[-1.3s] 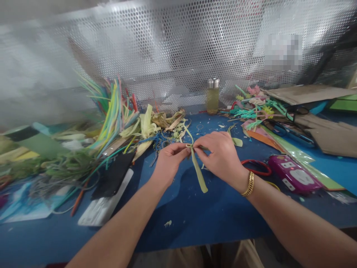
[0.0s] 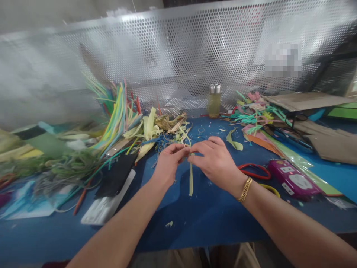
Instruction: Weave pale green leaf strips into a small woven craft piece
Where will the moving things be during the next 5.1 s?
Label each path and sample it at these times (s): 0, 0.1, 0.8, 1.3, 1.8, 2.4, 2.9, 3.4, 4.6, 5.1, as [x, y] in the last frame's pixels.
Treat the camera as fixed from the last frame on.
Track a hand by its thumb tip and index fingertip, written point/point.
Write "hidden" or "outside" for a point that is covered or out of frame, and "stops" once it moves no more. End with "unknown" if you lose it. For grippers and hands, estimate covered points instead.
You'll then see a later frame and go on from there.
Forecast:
left hand: [192, 149]/[187, 150] [192, 149]/[187, 150] [194, 152]/[191, 149] [195, 152]/[192, 150] [199, 153]/[195, 149] [190, 149]/[186, 146] [190, 150]/[187, 146] [190, 149]/[186, 146] [195, 157]/[194, 153] [196, 159]/[195, 153]
right hand: [194, 157]/[191, 161] [194, 156]/[190, 161] [195, 149]/[198, 149] [197, 147]/[198, 149] [199, 148]/[202, 149] [197, 152]/[196, 154] [197, 153]/[196, 154] [197, 152]/[200, 154] unknown

